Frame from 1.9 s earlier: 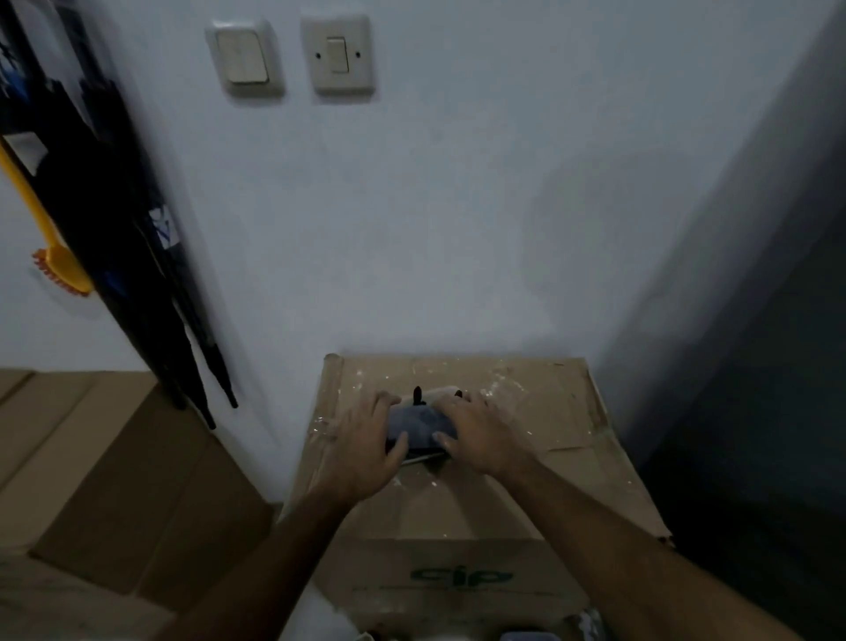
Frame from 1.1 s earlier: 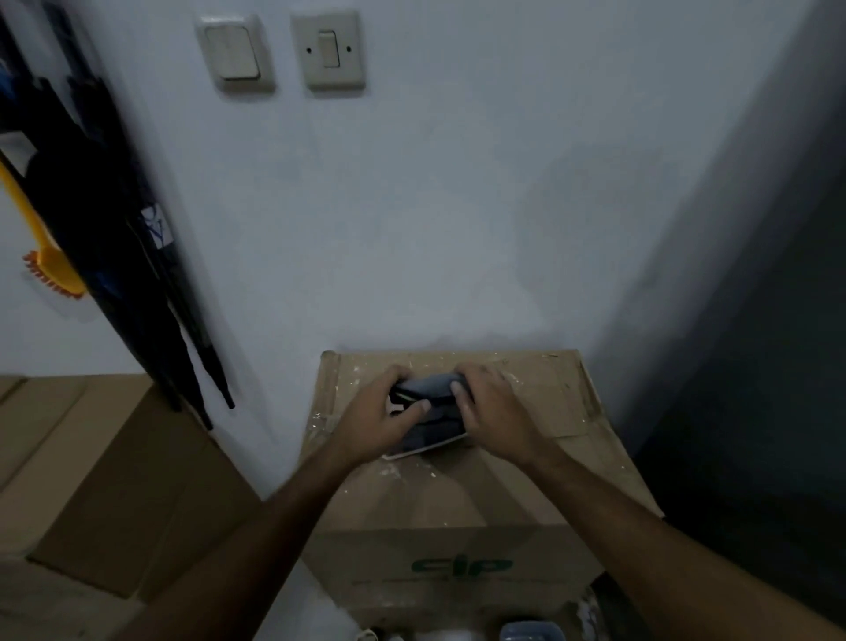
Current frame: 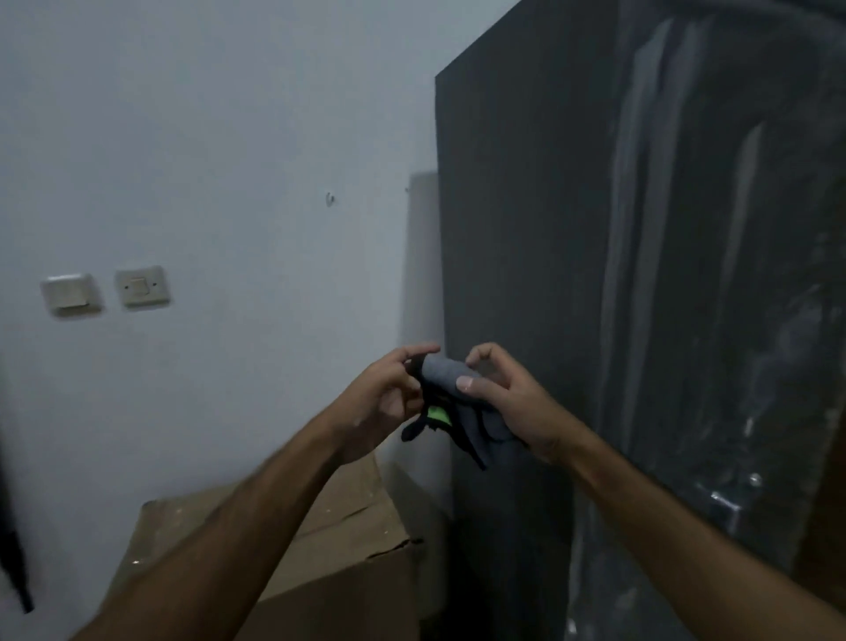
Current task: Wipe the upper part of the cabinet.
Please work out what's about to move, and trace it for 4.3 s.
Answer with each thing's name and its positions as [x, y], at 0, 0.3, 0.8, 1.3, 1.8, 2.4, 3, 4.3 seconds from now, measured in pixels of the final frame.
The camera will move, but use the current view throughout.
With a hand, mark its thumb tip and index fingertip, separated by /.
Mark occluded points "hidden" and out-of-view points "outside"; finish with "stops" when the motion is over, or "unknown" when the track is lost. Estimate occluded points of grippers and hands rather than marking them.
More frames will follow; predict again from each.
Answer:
grey cloth with black trim: [453, 400] [626, 325] [762, 138] outside outside outside outside outside
left hand: [422, 386]/[441, 355] [610, 317]/[598, 273] [727, 141]/[709, 71] outside outside outside outside [677, 15]/outside
right hand: [459, 383]/[466, 375] [618, 327]/[619, 299] [724, 140]/[721, 115] outside outside outside outside outside

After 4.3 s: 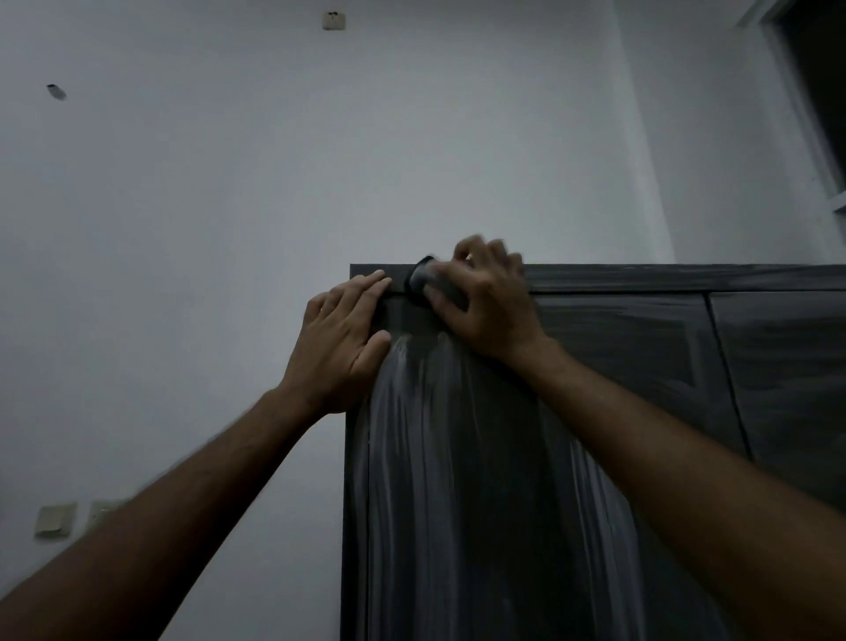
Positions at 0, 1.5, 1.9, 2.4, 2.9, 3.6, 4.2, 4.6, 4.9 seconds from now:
grey cloth with black trim: [436, 283] [518, 284] [547, 286] [583, 280] [592, 282] [618, 273] [656, 277] [697, 271] [713, 277]
left hand: [386, 330]/[386, 282] [492, 332]/[472, 279] [501, 332]/[473, 286] [500, 331]/[485, 285] [503, 333]/[486, 287] [536, 340]/[533, 290] [551, 396]/[538, 338] stops
right hand: [431, 290]/[435, 271] [514, 299]/[511, 282] [563, 304]/[553, 278] [545, 296]/[544, 283] [579, 300]/[576, 274] [622, 282]/[617, 266] [658, 283]/[656, 271] [698, 279]/[692, 269] [712, 286]/[710, 275]

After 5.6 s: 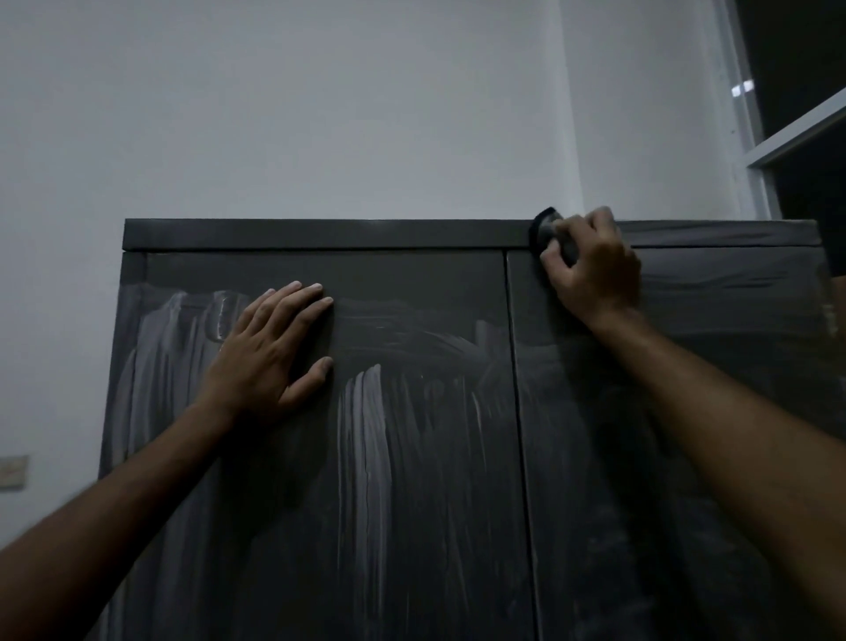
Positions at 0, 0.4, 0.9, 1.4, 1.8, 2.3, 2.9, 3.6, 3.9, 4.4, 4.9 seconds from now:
grey cloth with black trim: [555, 235] [561, 226] [535, 277] [592, 232] [600, 257] [612, 230] [628, 248] [631, 275] [631, 264] [680, 252] [708, 228]
left hand: [330, 357]/[323, 297] [331, 356]/[321, 297] [346, 359]/[322, 298] [347, 360]/[322, 297] [346, 360]/[322, 297] [346, 361]/[322, 298] [345, 361]/[321, 298] [377, 374]/[353, 318] [489, 419]/[475, 358] [486, 424]/[469, 358] [484, 424]/[468, 358]
right hand: [552, 243]/[557, 233] [562, 236]/[565, 227] [545, 291]/[539, 279] [597, 242]/[597, 227] [635, 276]/[611, 250] [589, 239]/[598, 229] [620, 262]/[630, 253] [631, 288]/[636, 269] [626, 282]/[633, 265] [677, 268]/[681, 253] [697, 231]/[707, 226]

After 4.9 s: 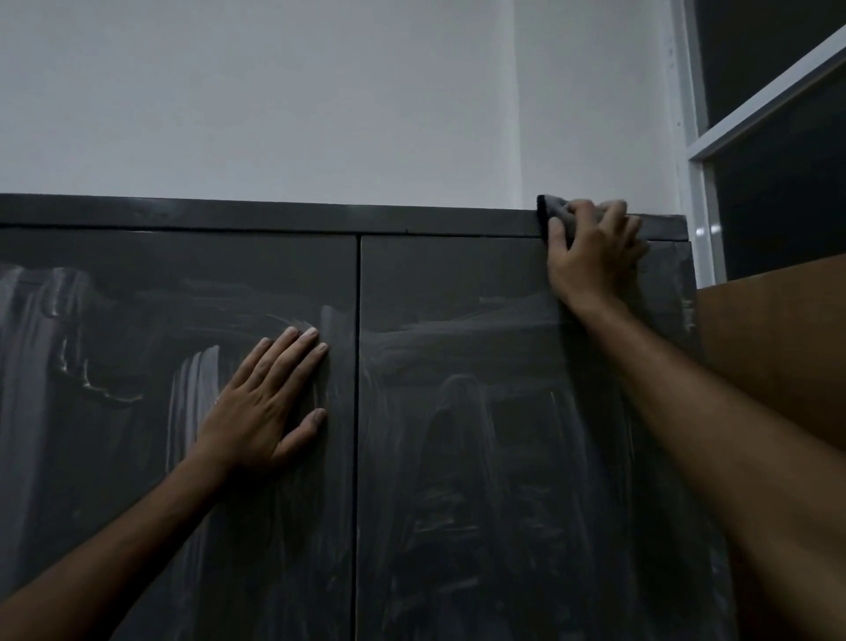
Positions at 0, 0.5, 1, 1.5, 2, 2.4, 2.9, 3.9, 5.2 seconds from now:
grey cloth with black trim: [568, 219] [548, 255] [604, 244] [646, 225] [624, 259] [630, 271] [668, 252] [639, 337] [594, 321]
right hand: [555, 222]/[571, 218] [544, 272]/[552, 256] [599, 260]/[607, 245] [643, 236]/[647, 224] [625, 265]/[630, 252] [628, 280]/[636, 264] [652, 263]/[668, 257] [636, 338]/[647, 329] [596, 337]/[598, 304]

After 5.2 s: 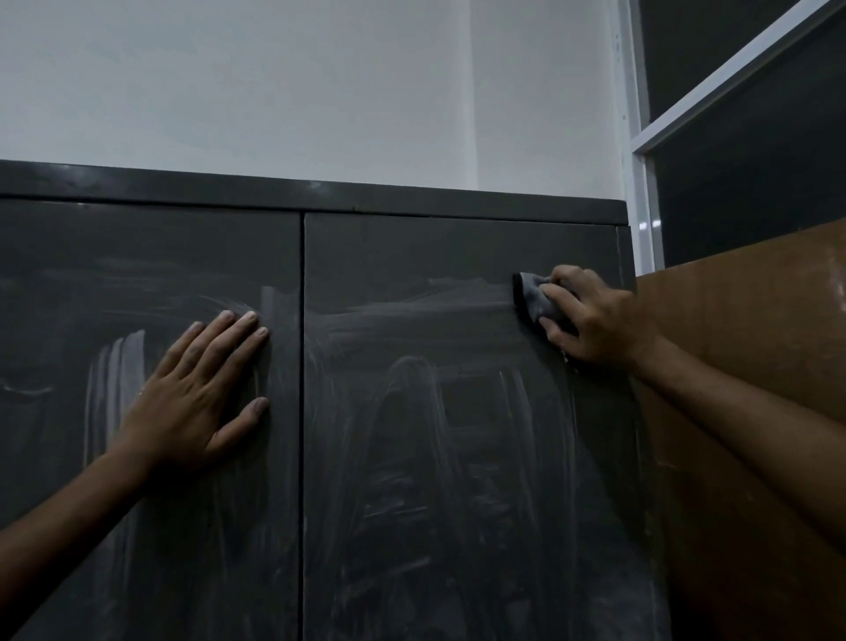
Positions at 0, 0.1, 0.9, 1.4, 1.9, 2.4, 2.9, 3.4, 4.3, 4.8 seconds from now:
grey cloth with black trim: [542, 301] [547, 282] [544, 263] [456, 304] [440, 321] [471, 292] [443, 280] [445, 318] [627, 282] [528, 235]
right hand: [544, 317]/[546, 285] [548, 298]/[551, 266] [534, 268]/[540, 247] [459, 319]/[452, 301] [445, 340]/[432, 302] [484, 273]/[488, 266] [446, 297]/[453, 265] [461, 337]/[460, 323] [615, 285]/[625, 282] [515, 257]/[521, 247]

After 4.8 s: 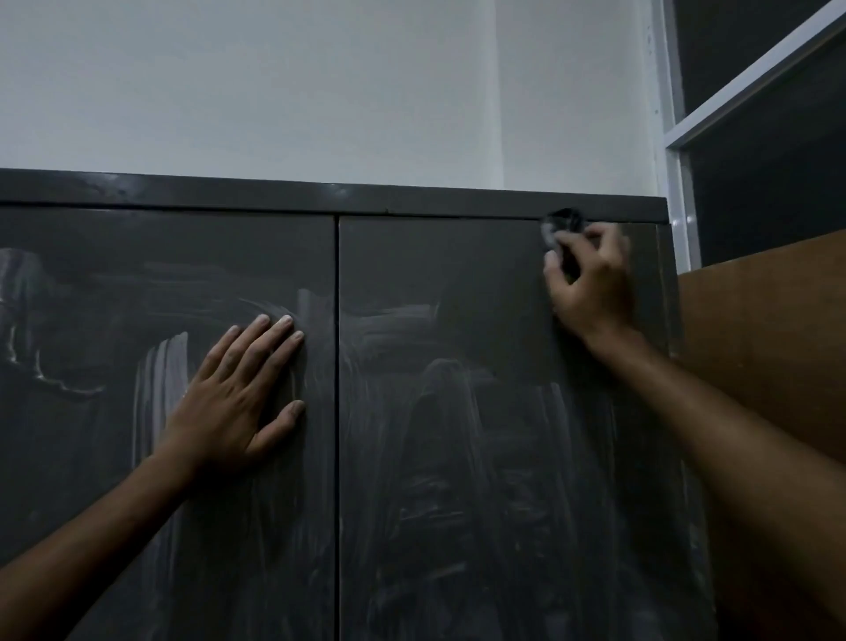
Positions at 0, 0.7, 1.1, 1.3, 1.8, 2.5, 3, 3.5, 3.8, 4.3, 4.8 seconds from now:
grey cloth with black trim: [564, 235] [485, 197] [453, 224] [394, 343] [405, 241] [345, 279] [322, 259] [204, 372] [227, 269] [142, 365] [193, 254]
left hand: [300, 400]/[291, 331] [300, 400]/[292, 331] [300, 400]/[291, 331] [301, 400]/[291, 331] [300, 400]/[290, 330] [250, 418]/[246, 347] [114, 458]/[113, 380] stops
right hand: [551, 258]/[557, 247] [487, 216]/[485, 206] [457, 245]/[456, 237] [417, 353]/[410, 344] [414, 259]/[413, 250] [362, 301]/[362, 289] [324, 289]/[328, 276] [223, 389]/[222, 374] [230, 306]/[233, 288] [162, 380]/[163, 361] [200, 282]/[201, 264]

